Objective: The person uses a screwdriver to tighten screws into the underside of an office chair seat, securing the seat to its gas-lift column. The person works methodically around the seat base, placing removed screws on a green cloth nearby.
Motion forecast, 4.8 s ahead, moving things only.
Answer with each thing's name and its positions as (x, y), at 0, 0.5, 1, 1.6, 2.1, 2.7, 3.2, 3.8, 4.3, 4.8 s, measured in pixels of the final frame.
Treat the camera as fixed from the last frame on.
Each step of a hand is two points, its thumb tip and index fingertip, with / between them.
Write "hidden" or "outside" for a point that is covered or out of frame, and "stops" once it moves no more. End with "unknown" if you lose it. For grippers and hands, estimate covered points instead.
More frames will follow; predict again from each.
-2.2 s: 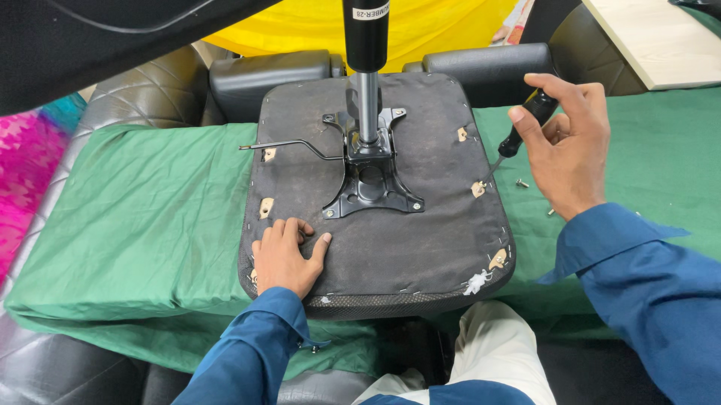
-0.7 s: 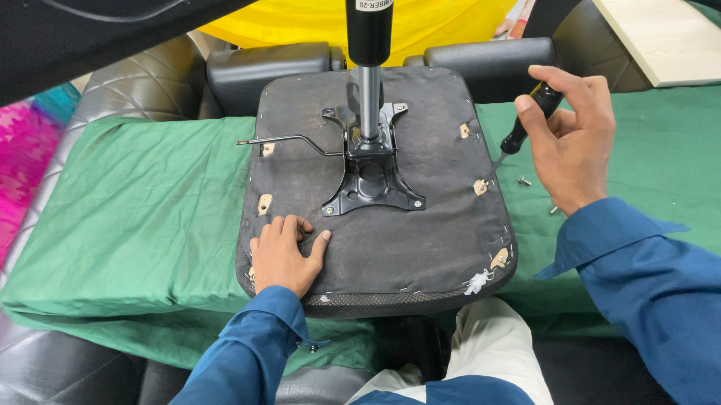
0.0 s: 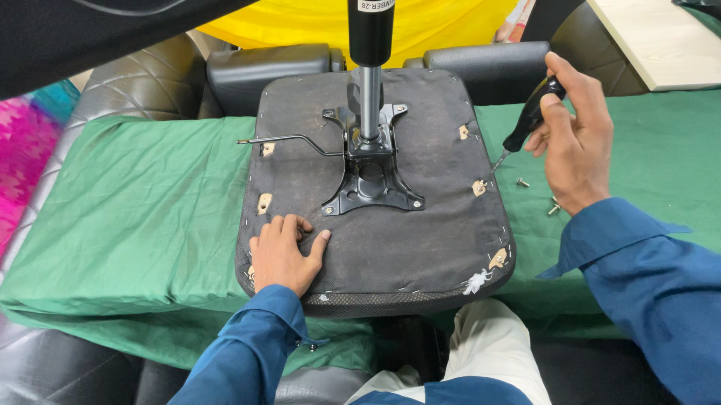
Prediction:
right hand: (543, 99)/(545, 61) (547, 94)/(546, 65) (546, 96)/(542, 71) (550, 98)/(545, 63) (542, 100)/(539, 72) (550, 97)/(546, 66) (541, 100)/(542, 66) (547, 101)/(542, 69) (548, 103)/(543, 73) (542, 100)/(539, 76)

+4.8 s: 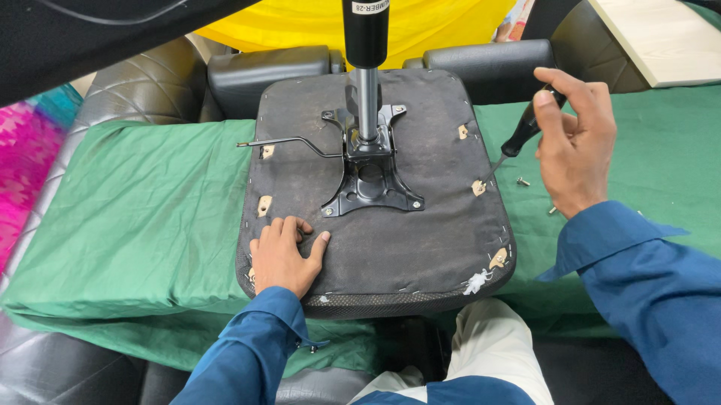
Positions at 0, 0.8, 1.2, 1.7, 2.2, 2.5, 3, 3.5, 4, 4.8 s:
right hand: (542, 100)/(539, 76) (547, 102)/(546, 72) (556, 102)/(543, 73) (536, 103)/(531, 81) (528, 103)/(534, 72) (529, 108)/(536, 75) (538, 106)/(541, 73) (540, 116)/(542, 74) (533, 113)/(531, 71) (532, 108)/(533, 72)

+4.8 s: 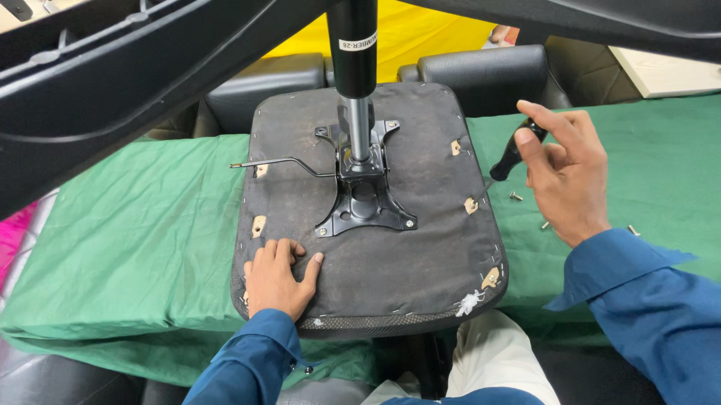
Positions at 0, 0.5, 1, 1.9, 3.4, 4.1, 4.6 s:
left hand: (319, 259)/(301, 256) (320, 260)/(301, 257) (322, 260)/(299, 257) (321, 260)/(298, 230) stops

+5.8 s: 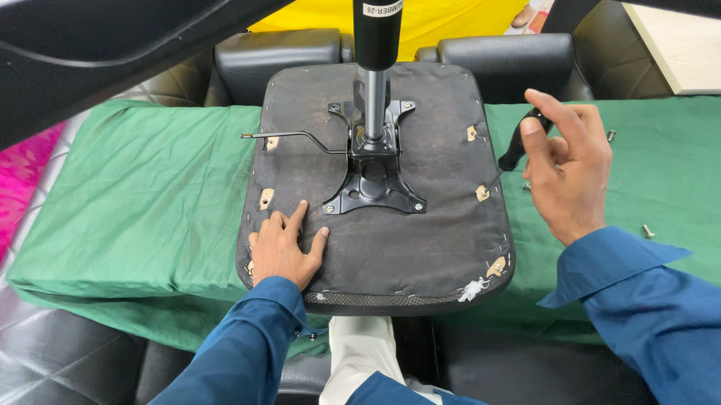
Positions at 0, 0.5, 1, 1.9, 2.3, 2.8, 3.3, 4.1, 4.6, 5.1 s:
black-handled screwdriver: (516, 151) (517, 149) (517, 149) (523, 142) (527, 144) (527, 140) (527, 147) (523, 150) (517, 149) (514, 154)
right hand: (528, 126)/(530, 94) (528, 124)/(527, 93) (527, 125)/(529, 95) (538, 119)/(535, 84) (536, 113)/(536, 87) (536, 110)/(539, 84) (533, 117)/(539, 92) (527, 124)/(531, 98) (519, 124)/(525, 98) (525, 130)/(526, 102)

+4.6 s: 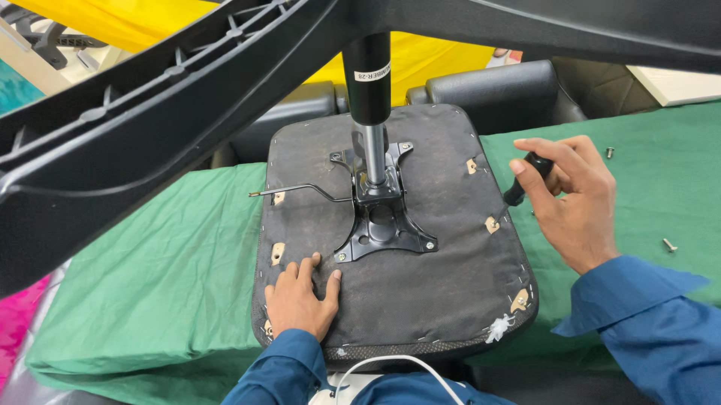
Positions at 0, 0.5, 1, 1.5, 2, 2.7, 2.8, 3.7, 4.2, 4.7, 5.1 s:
right hand: (519, 164)/(521, 140) (525, 170)/(523, 144) (538, 174)/(538, 136) (529, 173)/(527, 141) (530, 167)/(526, 144) (531, 169)/(526, 142) (536, 168)/(530, 135) (528, 167)/(526, 144) (550, 164)/(538, 138) (532, 163)/(530, 144) (526, 160)/(524, 142)

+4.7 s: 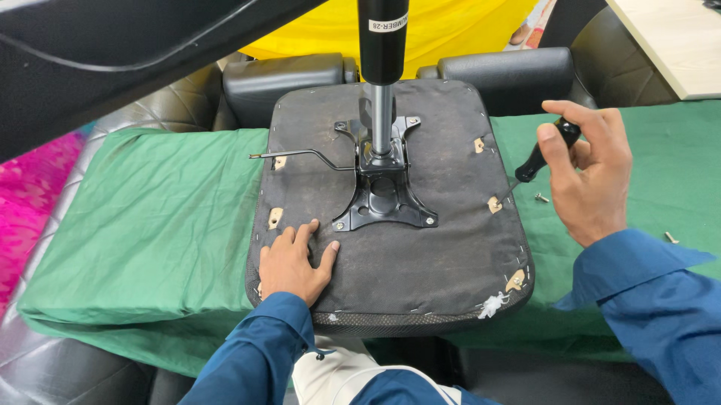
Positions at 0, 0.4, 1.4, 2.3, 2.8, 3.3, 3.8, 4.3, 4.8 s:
right hand: (545, 129)/(545, 108) (539, 127)/(539, 107) (562, 131)/(558, 96) (542, 126)/(548, 108) (556, 130)/(560, 96) (551, 124)/(546, 90) (538, 123)/(546, 104) (539, 123)/(546, 104) (559, 125)/(561, 90)

